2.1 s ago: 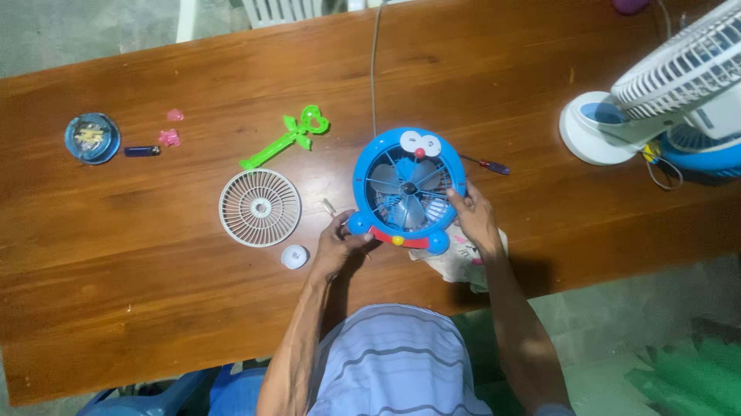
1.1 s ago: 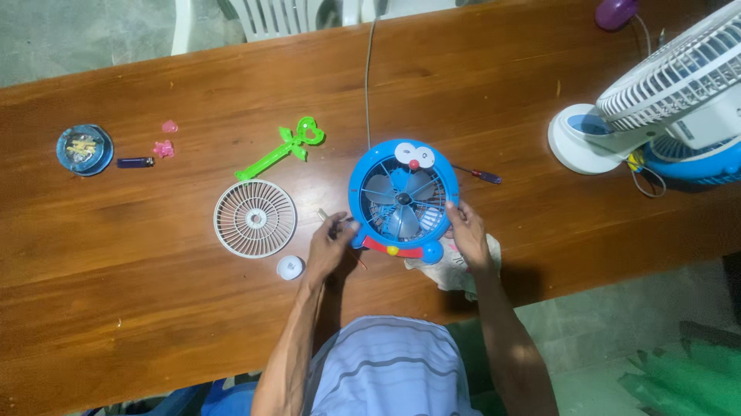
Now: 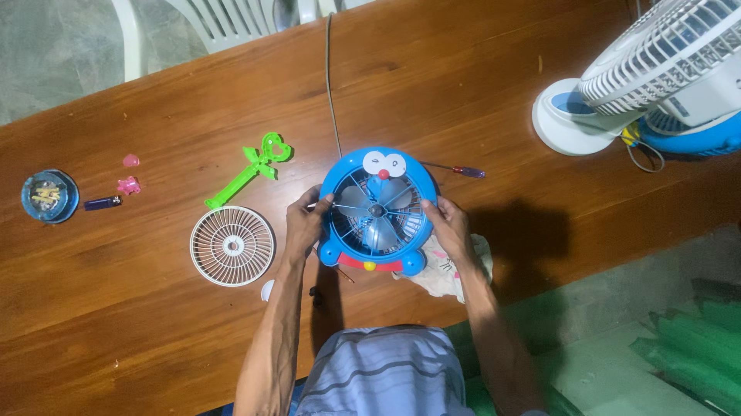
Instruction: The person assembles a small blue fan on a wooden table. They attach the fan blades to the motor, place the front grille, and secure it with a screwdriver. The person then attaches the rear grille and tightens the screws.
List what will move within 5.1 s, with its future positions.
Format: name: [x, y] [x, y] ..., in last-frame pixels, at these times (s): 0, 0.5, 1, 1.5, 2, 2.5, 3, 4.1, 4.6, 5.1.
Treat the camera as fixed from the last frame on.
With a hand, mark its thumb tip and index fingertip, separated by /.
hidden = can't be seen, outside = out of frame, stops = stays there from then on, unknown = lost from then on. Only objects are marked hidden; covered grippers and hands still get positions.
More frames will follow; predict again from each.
small blue cartoon fan: [377, 209] [376, 210] [376, 213] [379, 209] [363, 192] [350, 211] [347, 224] [332, 241] [330, 237] [337, 230]
left hand: [330, 197]/[327, 189] [330, 198]/[326, 185] [331, 198]/[328, 186] [330, 203]/[323, 179] [315, 203]/[308, 183] [303, 217]/[296, 198] [325, 266]/[335, 257] [327, 278]/[337, 277] [325, 280]/[333, 278] [320, 291]/[319, 286]
right hand: [427, 203]/[424, 202] [425, 205]/[418, 203] [421, 211]/[417, 203] [432, 217]/[436, 198] [412, 226]/[427, 205] [405, 243]/[410, 231] [395, 259]/[402, 251] [376, 281]/[372, 276] [393, 261]/[386, 259] [429, 213]/[424, 207]

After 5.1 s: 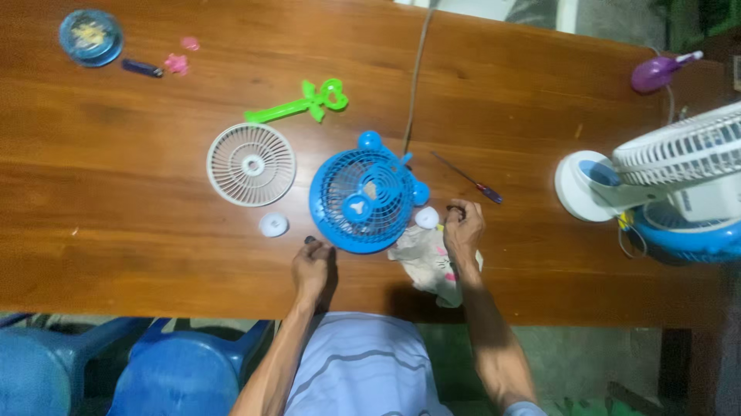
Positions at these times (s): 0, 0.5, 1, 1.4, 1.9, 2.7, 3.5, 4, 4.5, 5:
purple-handled screwdriver: [474, 183] [479, 182] [475, 187] [490, 184] [408, 206] [325, 224] [301, 215] [325, 214] [337, 219] [340, 218]
left hand: [325, 246]/[323, 241] [377, 226]/[373, 219] [382, 216]/[379, 210] [316, 207]/[314, 202] [273, 230]/[271, 226] [294, 238]/[265, 219] [303, 227]/[281, 207] [292, 229]/[269, 208] [274, 218]/[295, 215] [287, 219]/[297, 219]
right hand: [456, 210]/[453, 204] [485, 196]/[488, 187] [481, 200]/[485, 194] [496, 204]/[500, 198] [425, 217]/[435, 206] [343, 225]/[356, 217] [317, 219]/[325, 209] [347, 216]/[357, 209] [363, 217]/[371, 215] [363, 217]/[371, 217]

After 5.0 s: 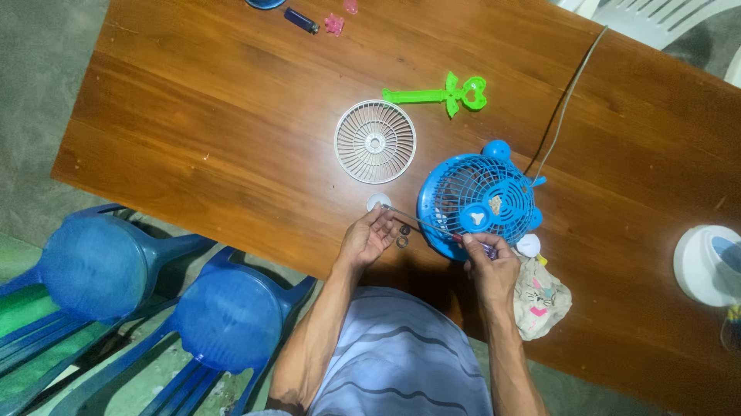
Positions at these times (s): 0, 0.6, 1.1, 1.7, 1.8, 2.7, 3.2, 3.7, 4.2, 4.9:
purple-handled screwdriver: [445, 232] [448, 234] [462, 249] [470, 254] [470, 254] [470, 254] [473, 250] [488, 245] [481, 227] [462, 221]
left hand: [376, 207]/[384, 209] [372, 203]/[374, 207] [389, 204]/[402, 213] [401, 208]/[410, 214] [399, 208]/[410, 214] [399, 207]/[404, 213] [405, 209]/[410, 215] [401, 209]/[413, 217] [432, 224]/[429, 222] [437, 226]/[431, 221]
right hand: [467, 237]/[472, 239] [471, 240]/[475, 242] [489, 256]/[489, 255] [499, 264]/[497, 264] [500, 263]/[497, 264] [499, 263]/[496, 263] [498, 264]/[502, 262] [506, 257]/[518, 249] [495, 235]/[504, 224] [476, 229]/[485, 218]

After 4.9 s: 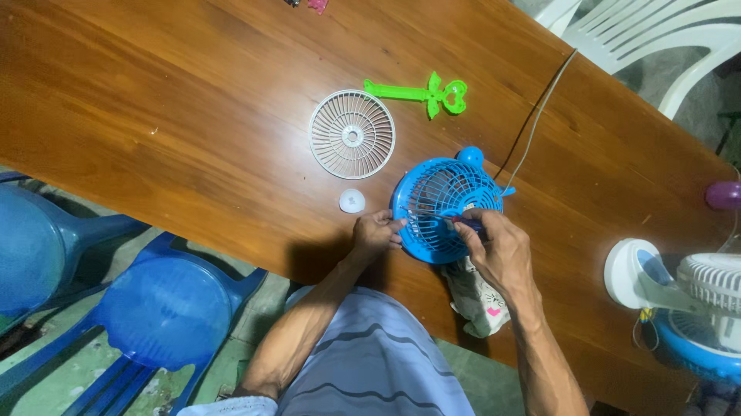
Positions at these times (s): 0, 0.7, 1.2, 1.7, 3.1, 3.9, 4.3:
purple-handled screwdriver: [443, 217] [429, 211] [431, 215] [430, 214] [435, 208] stops
left hand: [404, 221]/[396, 216] [404, 223]/[395, 210] [403, 223]/[395, 207] stops
right hand: [458, 226]/[465, 216] [452, 227]/[444, 209] [451, 231]/[442, 217] [430, 220]/[444, 208] [440, 205]/[469, 202] stops

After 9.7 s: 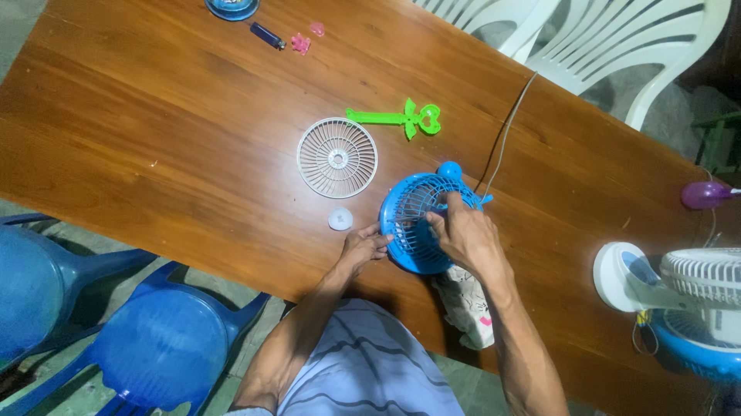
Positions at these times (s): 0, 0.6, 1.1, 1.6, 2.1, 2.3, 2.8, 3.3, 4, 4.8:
small blue cartoon fan: [433, 222] [434, 220] [436, 218] [447, 208] [445, 208] [443, 210] [435, 219] stops
purple-handled screwdriver: [423, 217] [421, 217] [443, 210] [455, 206] [447, 206] [439, 213] [421, 220] [420, 225] [424, 228] [389, 233]
left hand: [391, 238]/[391, 227] [391, 236]/[390, 227] [388, 238]/[383, 224] [386, 236]/[383, 223] [388, 234]/[387, 222] [389, 233]/[391, 221] [392, 235]/[389, 224] [394, 236]/[391, 223] [396, 236]/[391, 222] [350, 243]/[345, 236]
right hand: [431, 215]/[445, 206] [430, 211]/[451, 221] [459, 209]/[464, 201] [472, 206]/[473, 199] [462, 211]/[459, 202] [454, 224]/[447, 213] [441, 231]/[433, 220] [434, 229]/[432, 218] [436, 227]/[439, 221] [409, 243]/[412, 230]

